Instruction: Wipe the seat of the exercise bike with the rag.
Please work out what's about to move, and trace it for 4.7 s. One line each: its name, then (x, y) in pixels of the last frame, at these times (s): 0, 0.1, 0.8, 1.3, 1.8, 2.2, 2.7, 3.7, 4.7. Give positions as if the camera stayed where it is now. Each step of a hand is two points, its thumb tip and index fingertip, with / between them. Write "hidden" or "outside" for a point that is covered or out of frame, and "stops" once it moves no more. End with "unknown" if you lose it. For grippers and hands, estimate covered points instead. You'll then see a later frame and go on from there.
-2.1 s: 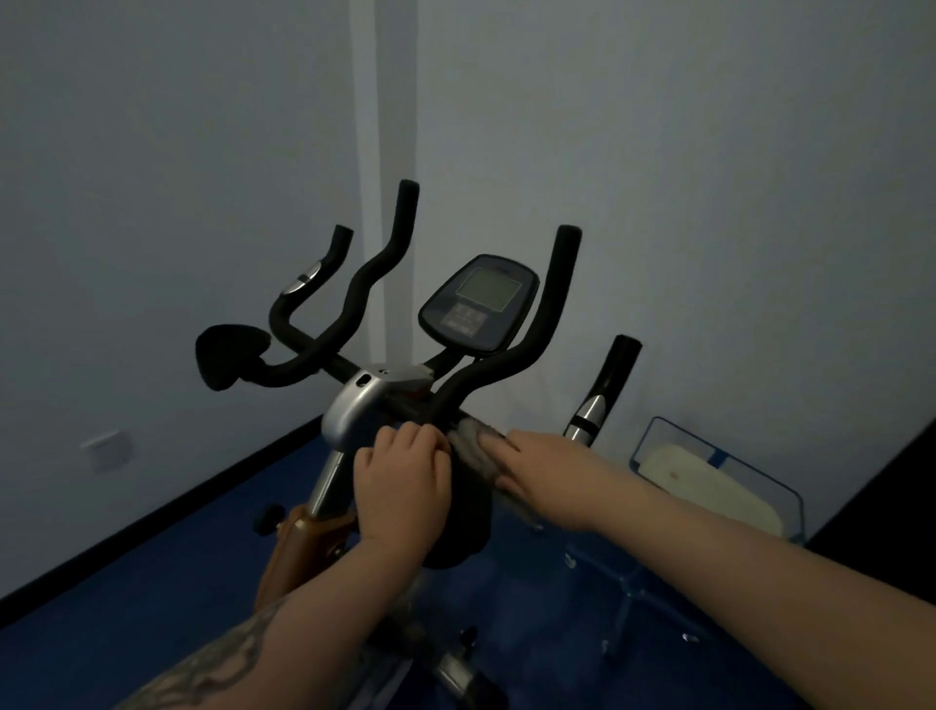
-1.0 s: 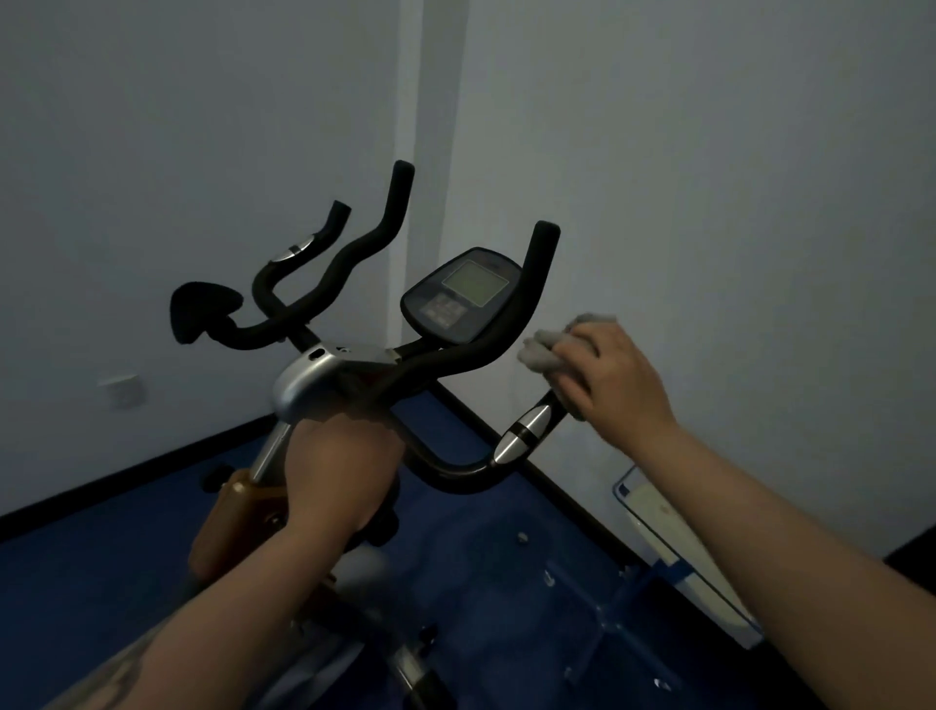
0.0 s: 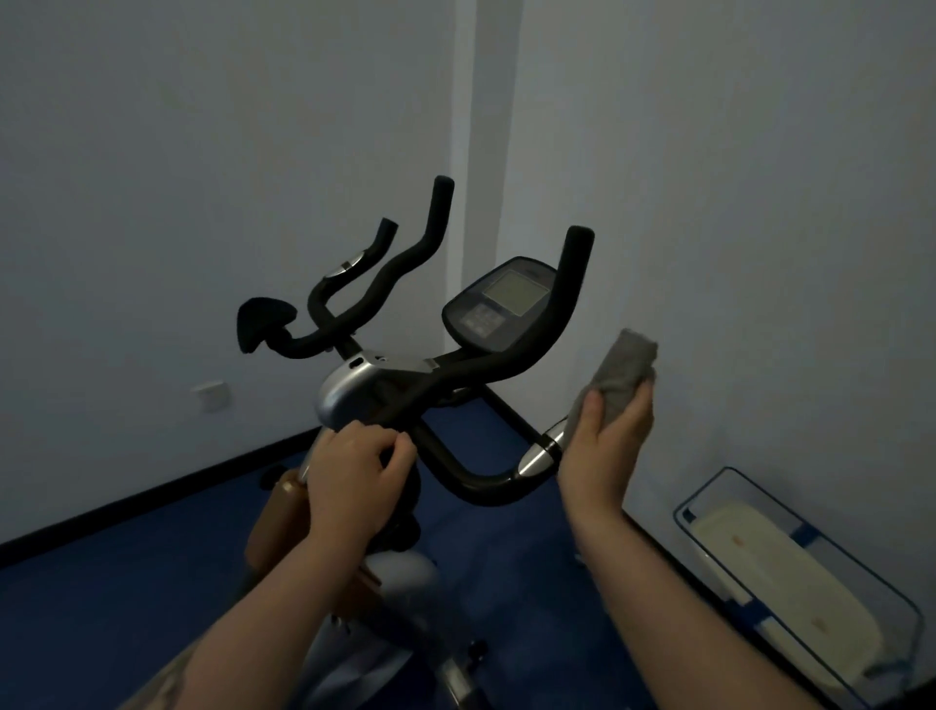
gray rag: (614, 378) (582, 417) (433, 447) (454, 445) (450, 407) (456, 399) (398, 385) (393, 386) (390, 384)
left hand: (403, 432)/(399, 470) (381, 430)/(382, 460) (334, 437)/(350, 477) (351, 442)/(347, 476) (378, 406)/(388, 398) (361, 395)/(364, 390) (355, 358)/(377, 356) stops
right hand: (600, 392)/(643, 372) (547, 449)/(582, 408) (440, 458)/(441, 434) (443, 421)/(434, 420) (430, 394)/(462, 381) (448, 386)/(469, 375) (400, 404)/(408, 386) (373, 409)/(405, 375) (380, 415)/(400, 390)

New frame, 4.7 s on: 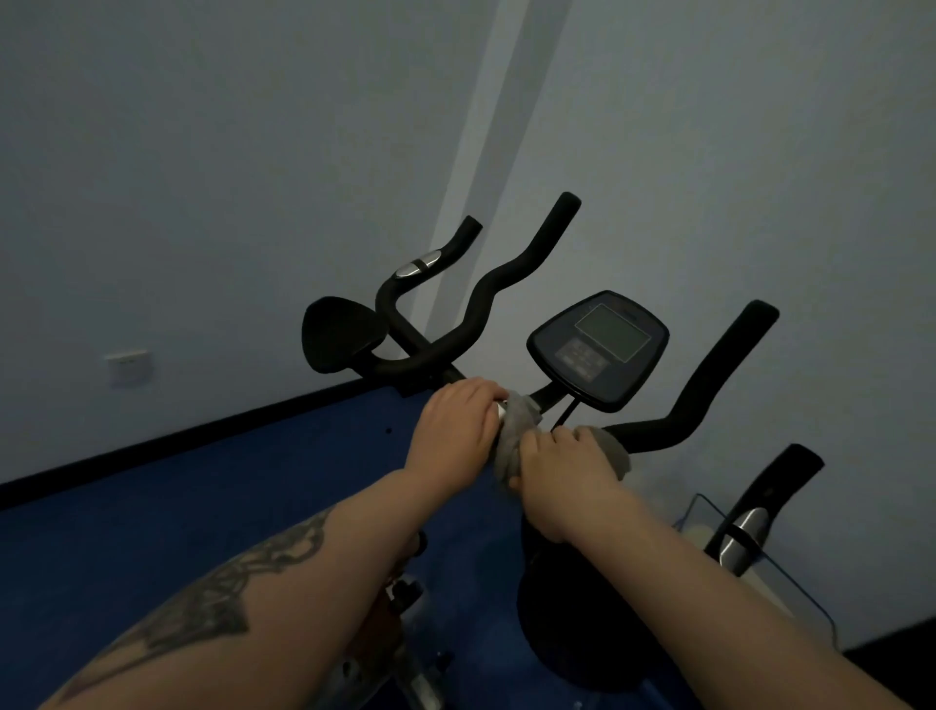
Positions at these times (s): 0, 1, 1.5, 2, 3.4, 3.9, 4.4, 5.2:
gray rag: (522, 438) (526, 435) (524, 435) (524, 426) (503, 409) (478, 401) (480, 398) (513, 438)
left hand: (488, 403)/(504, 397) (489, 402)/(507, 395) (487, 402)/(506, 395) (488, 402)/(505, 393) (466, 420)/(473, 394) (466, 424)/(476, 397) (450, 429)/(458, 399) (494, 402)/(512, 383)
right hand: (520, 478)/(528, 444) (524, 477)/(516, 453) (514, 467)/(515, 439) (513, 460)/(512, 437) (499, 393)/(501, 401) (487, 395)/(498, 371) (496, 404)/(486, 391) (515, 463)/(521, 429)

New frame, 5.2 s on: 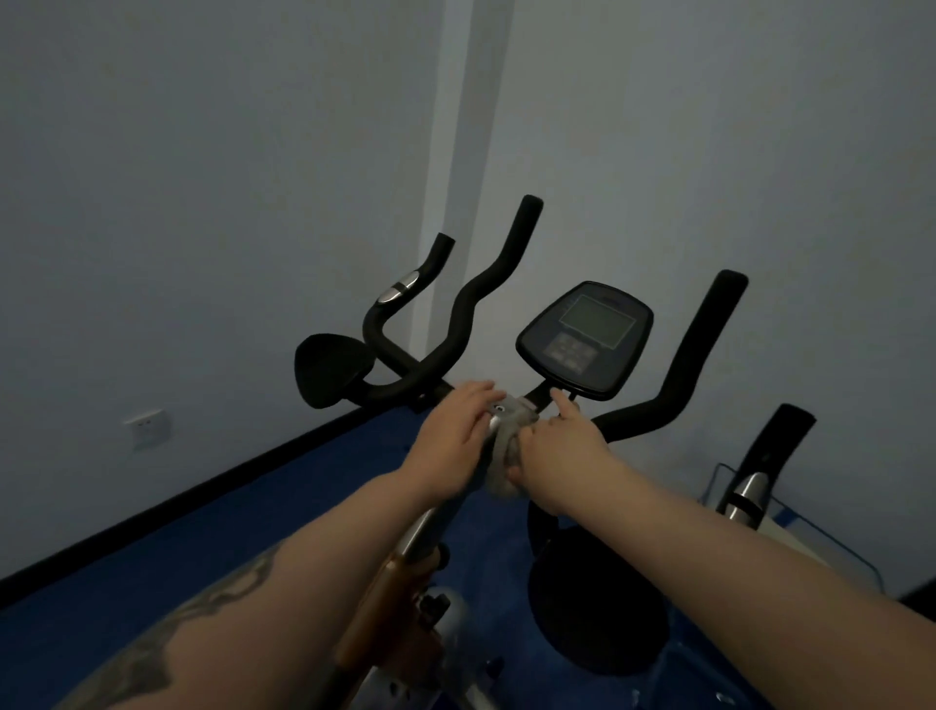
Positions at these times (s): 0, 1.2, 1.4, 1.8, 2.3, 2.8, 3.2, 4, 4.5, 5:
gray rag: (510, 442) (510, 433) (516, 441) (512, 439) (529, 445) (605, 496) (618, 514) (634, 527) (662, 521) (773, 521)
left hand: (485, 410)/(500, 389) (493, 418)/(508, 399) (496, 417)/(511, 398) (495, 418)/(510, 401) (498, 422)/(508, 399) (582, 480)/(585, 442) (568, 501)/(579, 458) (581, 508)/(583, 479) (574, 522)/(598, 516) (638, 498)/(662, 514)
right hand: (515, 466)/(518, 432) (501, 454)/(512, 444) (516, 468)/(521, 434) (507, 460)/(520, 439) (539, 460)/(543, 462) (585, 502)/(601, 506) (611, 527)/(598, 503) (622, 530)/(632, 509) (642, 558)/(629, 505) (763, 514)/(803, 473)

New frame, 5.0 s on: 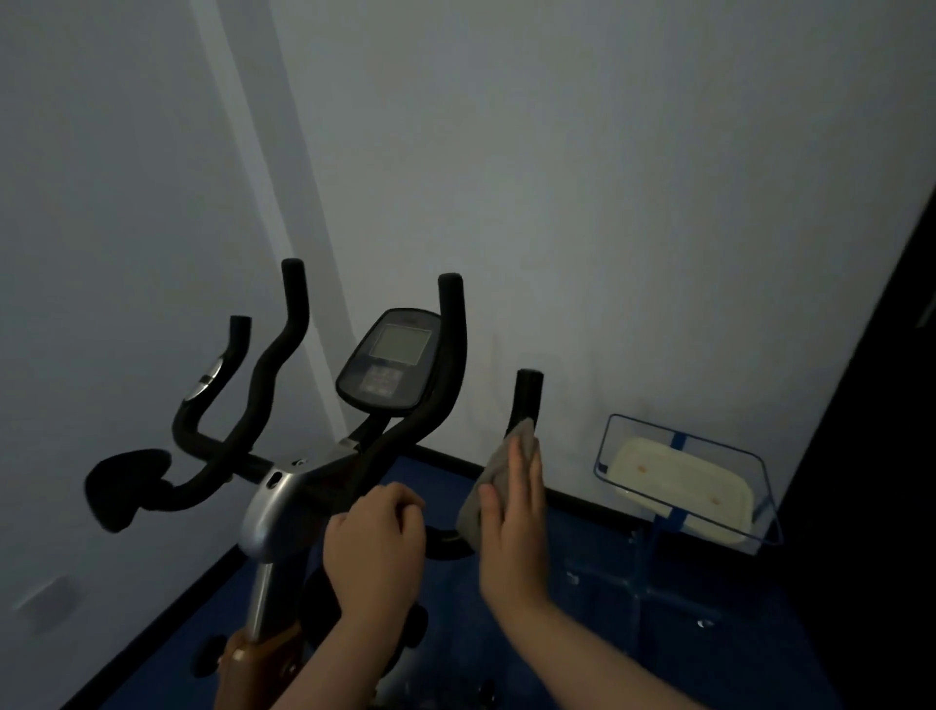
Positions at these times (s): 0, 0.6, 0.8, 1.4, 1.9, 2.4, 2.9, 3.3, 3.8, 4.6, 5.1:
gray rag: (496, 480) (510, 384) (508, 392) (511, 438) (477, 489) (500, 497) (418, 531) (414, 531) (421, 528) (485, 465) (512, 409)
left hand: (405, 501)/(424, 508) (407, 506)/(424, 512) (406, 506)/(423, 513) (406, 504)/(422, 510) (395, 505)/(413, 509) (318, 550)/(338, 578) (311, 554)/(336, 582) (359, 567)/(350, 566) (361, 541)/(358, 565) (390, 522)/(380, 571) (392, 524)/(383, 574)
right hand: (485, 478)/(513, 429) (514, 363)/(516, 348) (513, 362)/(510, 373) (521, 412)/(530, 410) (457, 504)/(456, 467) (419, 530)/(402, 511) (376, 503)/(383, 501) (373, 512)/(382, 507) (367, 506)/(375, 497) (478, 440)/(495, 452) (527, 385)/(545, 377)

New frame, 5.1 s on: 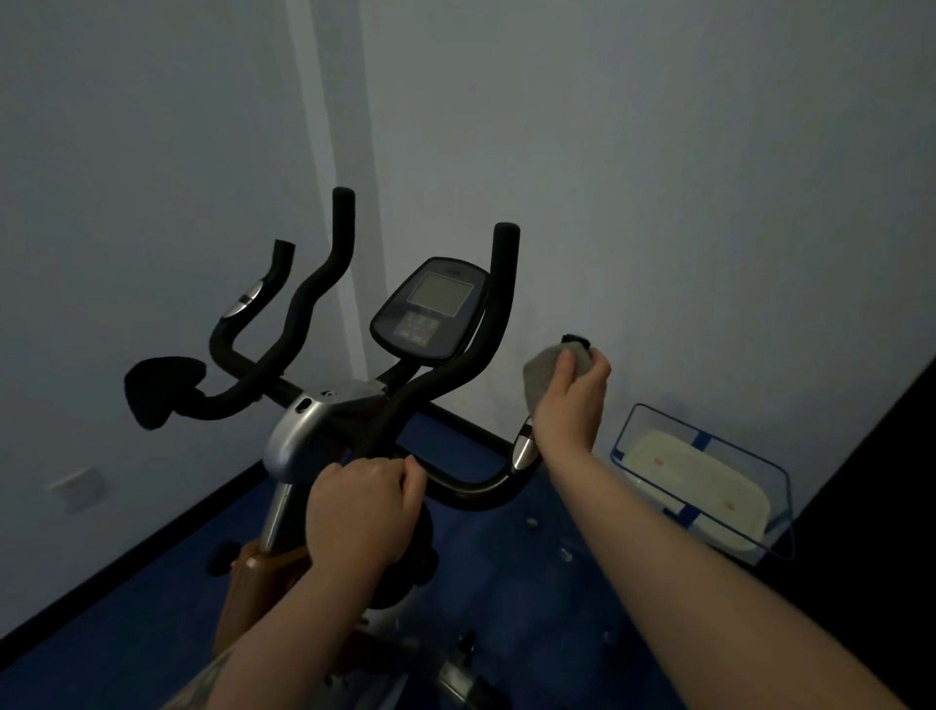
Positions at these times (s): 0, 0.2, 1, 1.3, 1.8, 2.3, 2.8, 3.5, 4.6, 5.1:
gray rag: (550, 375) (538, 389) (544, 340) (567, 347) (546, 390) (469, 444) (478, 528) (446, 487) (452, 473) (522, 420)
left hand: (414, 466)/(402, 511) (410, 464)/(400, 512) (411, 468)/(400, 511) (413, 467)/(400, 511) (412, 464)/(397, 509) (406, 460)/(395, 505) (383, 463)/(379, 494) (362, 459)/(368, 489) (377, 467)/(379, 496) (445, 457)/(438, 482)
right hand: (571, 352)/(589, 347) (549, 369)/(588, 352) (542, 324)/(536, 320) (568, 337)/(592, 337) (535, 391)/(584, 375) (464, 453)/(456, 417) (433, 451)/(427, 428) (425, 474)/(434, 445) (433, 491)/(446, 463) (509, 470)/(508, 428)

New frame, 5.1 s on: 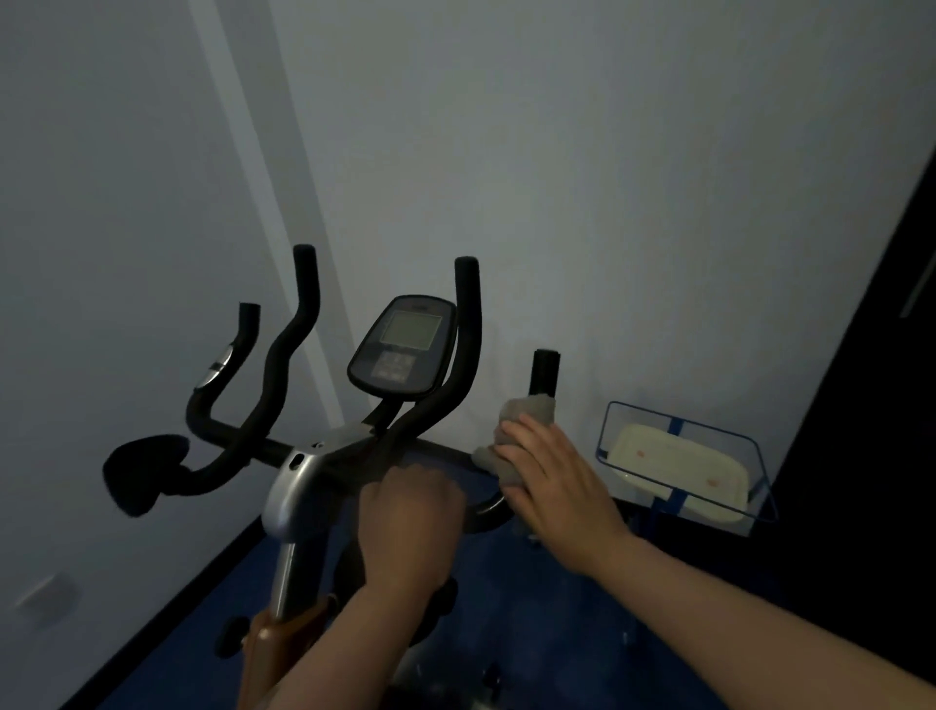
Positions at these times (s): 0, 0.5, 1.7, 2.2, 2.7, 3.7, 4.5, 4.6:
gray rag: (512, 436) (535, 395) (558, 399) (546, 375) (520, 426) (528, 419) (541, 371) (529, 357)
left hand: (446, 485)/(443, 511) (436, 488)/(439, 513) (432, 485)/(436, 511) (436, 484)/(439, 510) (433, 487)/(435, 515) stops
right hand: (508, 487)/(500, 446) (517, 410)/(565, 377) (518, 349)/(524, 367) (561, 333)/(561, 340) (494, 426)/(510, 437) (520, 442)/(508, 418) (522, 331)/(527, 342) (526, 348)/(532, 341)

